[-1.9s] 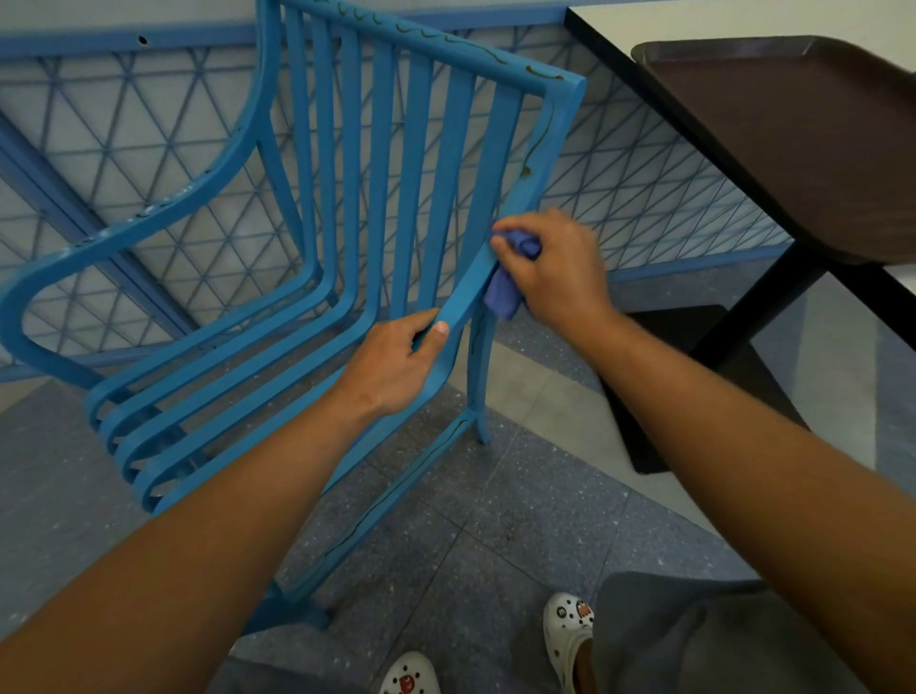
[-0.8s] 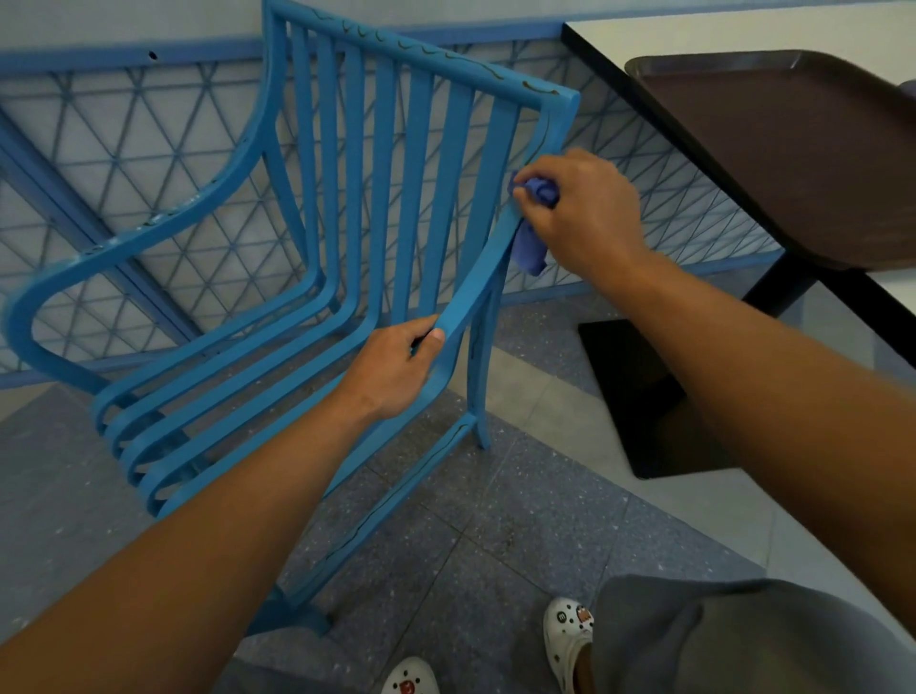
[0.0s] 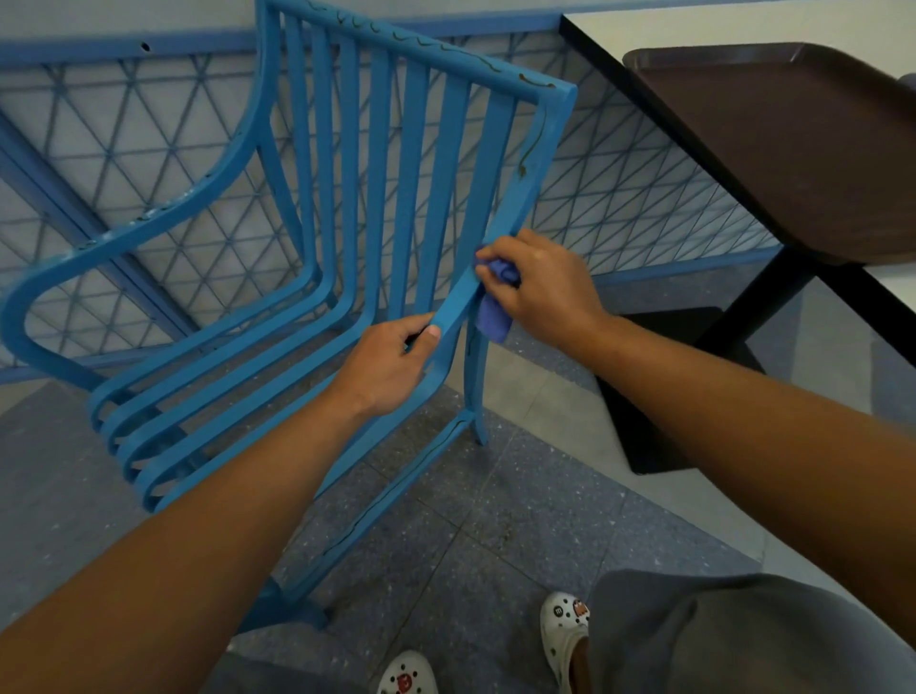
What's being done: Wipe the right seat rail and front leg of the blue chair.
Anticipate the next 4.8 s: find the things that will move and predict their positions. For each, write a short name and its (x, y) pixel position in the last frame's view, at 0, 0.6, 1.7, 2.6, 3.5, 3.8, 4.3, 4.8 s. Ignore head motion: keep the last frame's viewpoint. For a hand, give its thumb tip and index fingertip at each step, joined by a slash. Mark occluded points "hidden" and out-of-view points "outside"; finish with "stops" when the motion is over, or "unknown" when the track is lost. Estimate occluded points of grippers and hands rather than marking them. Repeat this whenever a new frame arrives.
blue-purple cleaning cloth: (497, 301) (497, 287) (480, 277) (491, 220) (508, 187) (490, 224) (507, 199) (533, 145)
left hand: (435, 324)/(451, 318) (436, 324)/(451, 322) (476, 276)/(461, 233) (495, 219)/(481, 170) (515, 184)/(517, 153) (499, 217)/(503, 197) (511, 197)/(518, 168) (535, 138)/(540, 105)
right hand: (480, 267)/(481, 255) (486, 255)/(488, 246) (494, 243)/(485, 256) (551, 204)/(519, 206) (576, 190)/(536, 191) (579, 192)/(530, 198) stops

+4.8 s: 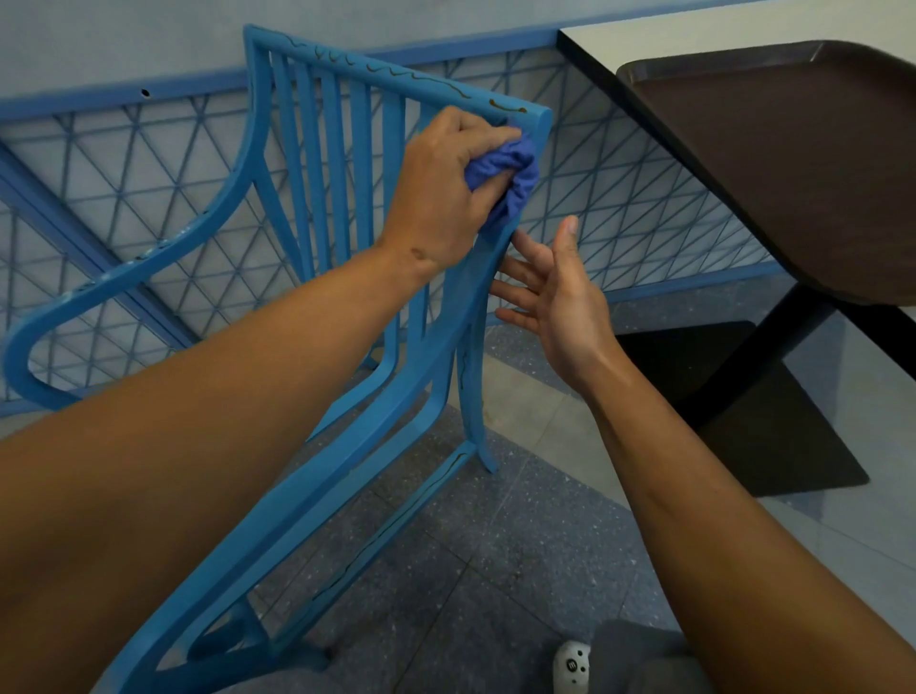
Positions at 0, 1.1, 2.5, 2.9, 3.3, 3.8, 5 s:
blue-purple cleaning cloth: (507, 175) (503, 222) (438, 344) (401, 401) (446, 400) (518, 431) (478, 364)
left hand: (508, 168)/(512, 132) (504, 216)/(504, 187) (445, 340)/(443, 330) (402, 392)/(393, 393) (441, 393)/(454, 352) (445, 355)/(444, 299) (448, 360)/(452, 316)
right hand: (564, 221)/(511, 234) (574, 224)/(503, 241) (544, 256)/(496, 271) (459, 348)/(460, 342) (453, 369)/(434, 398) (505, 398)/(509, 414) (471, 322)/(495, 339)

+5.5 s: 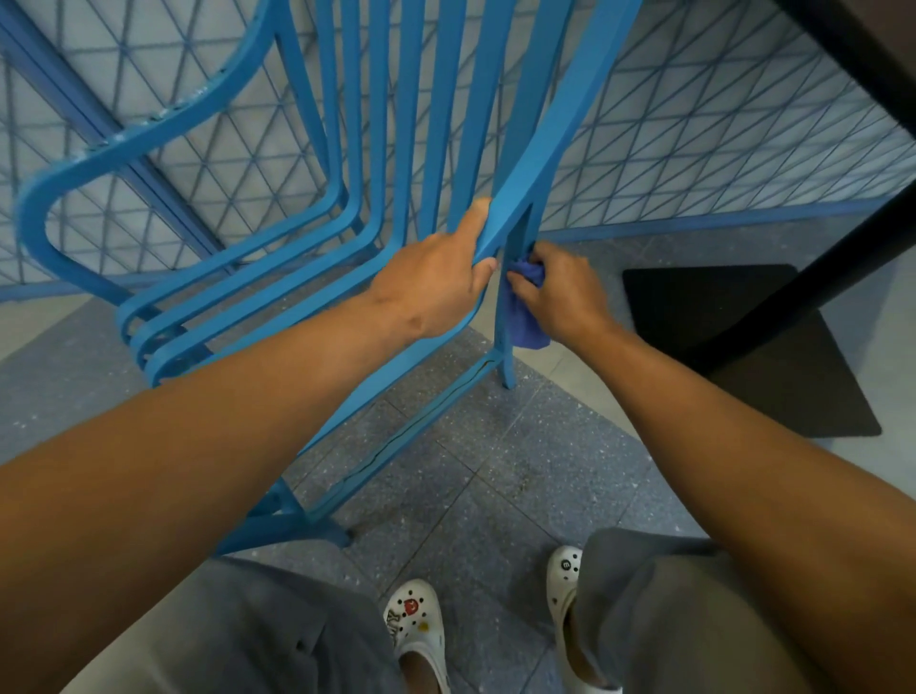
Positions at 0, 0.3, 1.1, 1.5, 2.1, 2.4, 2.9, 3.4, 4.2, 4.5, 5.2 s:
blue-purple cleaning cloth: (525, 305) (526, 267) (518, 295) (521, 301) (520, 314) (516, 303) (525, 255) (528, 294) (548, 316) (552, 347) (517, 328)
left hand: (492, 258)/(482, 209) (476, 273)/(444, 278) (476, 270)/(450, 279) (477, 273)/(457, 283) (477, 271)/(455, 281) (475, 270)/(457, 279) (478, 268)/(453, 287) (477, 267)/(457, 283) (479, 289)/(476, 255) (473, 366)/(476, 345) (458, 376)/(446, 344)
right hand: (513, 274)/(527, 273) (522, 227)/(549, 238) (508, 255)/(532, 266) (509, 262)/(535, 275) (507, 278)/(528, 290) (503, 265)/(527, 275) (524, 210)/(549, 229) (513, 260)/(530, 264) (548, 281)/(565, 281) (532, 293)/(558, 300) (504, 304)/(528, 285)

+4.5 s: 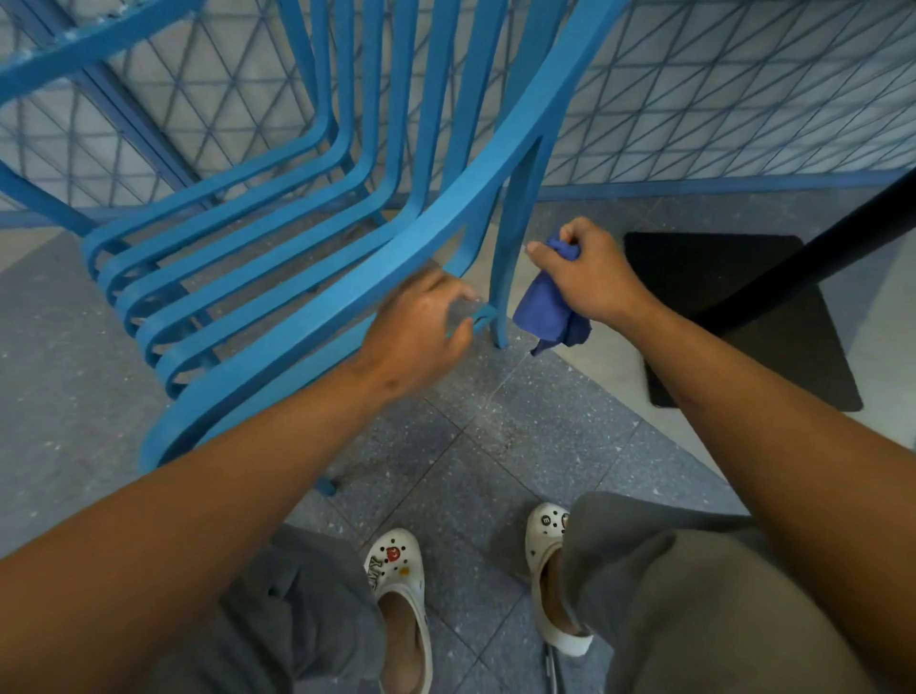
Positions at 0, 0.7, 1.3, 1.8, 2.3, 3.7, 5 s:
blue-purple cleaning cloth: (550, 303) (514, 282) (510, 271) (501, 283) (499, 264) (496, 286) (491, 335)
left hand: (465, 318)/(469, 296) (449, 330)/(438, 296) (456, 338)/(437, 292) (450, 347)/(437, 299) (448, 350)/(439, 301) (451, 354)/(443, 296) (501, 329)/(482, 299)
right hand: (532, 244)/(560, 253) (501, 255)/(528, 236) (502, 236)/(520, 241) (496, 243)/(517, 250) (496, 224)/(517, 233) (496, 250)/(517, 259) (500, 308)/(488, 312)

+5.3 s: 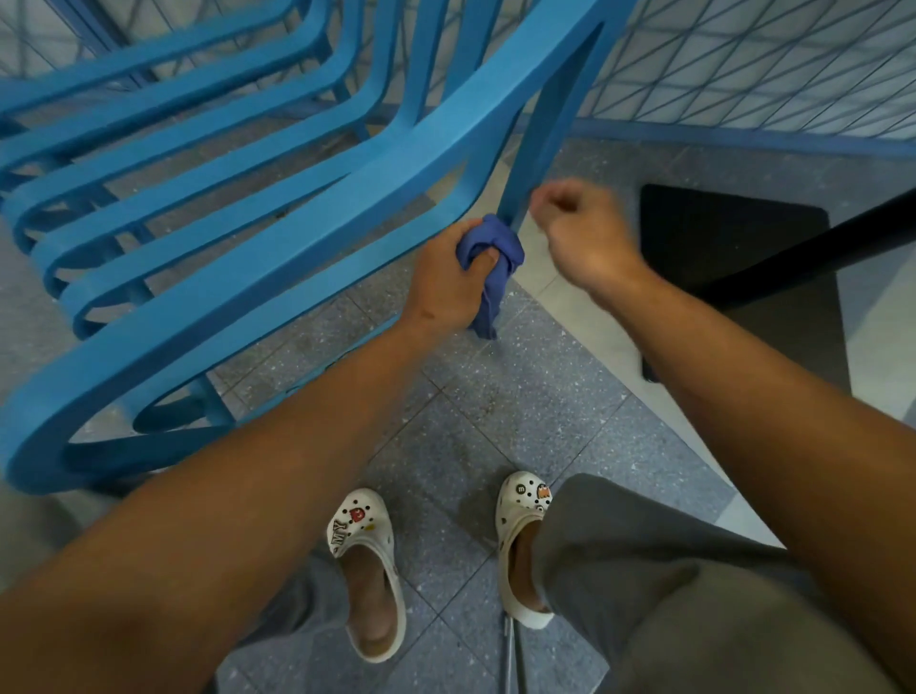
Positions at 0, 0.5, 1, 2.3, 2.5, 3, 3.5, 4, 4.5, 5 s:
blue-purple cleaning cloth: (491, 262) (502, 263) (513, 271) (512, 272) (499, 308) (491, 325) (505, 288) (480, 267) (528, 306) (494, 292)
left hand: (489, 250)/(484, 228) (501, 233)/(500, 231) (504, 240)/(500, 256) (503, 248)/(508, 254) (489, 284)/(496, 277) (483, 329)/(507, 299) (427, 296)/(442, 233) (417, 303)/(444, 248) (419, 302)/(443, 257) (407, 351)/(418, 304)
right hand: (531, 201)/(524, 199) (542, 124)/(558, 126) (537, 130)/(556, 126) (539, 137)/(555, 132) (514, 240)/(518, 238) (485, 293)/(492, 286) (499, 284)/(520, 271) (486, 244)/(515, 251) (522, 277)/(535, 277) (493, 286)/(511, 269)

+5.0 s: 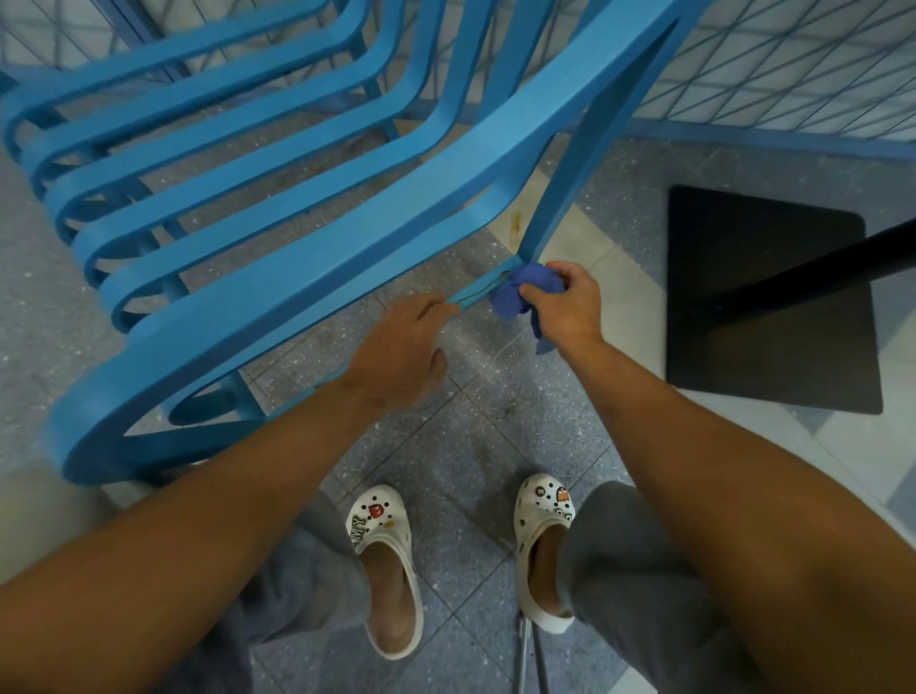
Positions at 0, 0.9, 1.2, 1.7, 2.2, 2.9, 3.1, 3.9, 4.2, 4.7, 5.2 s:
blue-purple cleaning cloth: (525, 293) (506, 303) (511, 293) (498, 303) (518, 304) (514, 286) (526, 272) (499, 282) (492, 299) (479, 309) (463, 323)
left hand: (440, 351)/(452, 304) (437, 363)/(436, 312) (437, 362)/(438, 316) (433, 368)/(433, 319) (428, 355)/(433, 320) (415, 356)/(429, 334) (415, 353)/(428, 331) (415, 346)/(413, 313) (417, 349)/(412, 310) (400, 347)/(403, 321) (399, 349)/(406, 321)
right hand: (525, 287)/(544, 270) (512, 284)/(511, 280) (512, 281)/(510, 281) (500, 278)/(507, 279) (527, 285)/(539, 280) (525, 262)/(536, 274) (538, 246)/(552, 259) (493, 282)/(497, 264) (486, 295)/(486, 282) (483, 297)/(474, 292) (462, 309)/(454, 309)

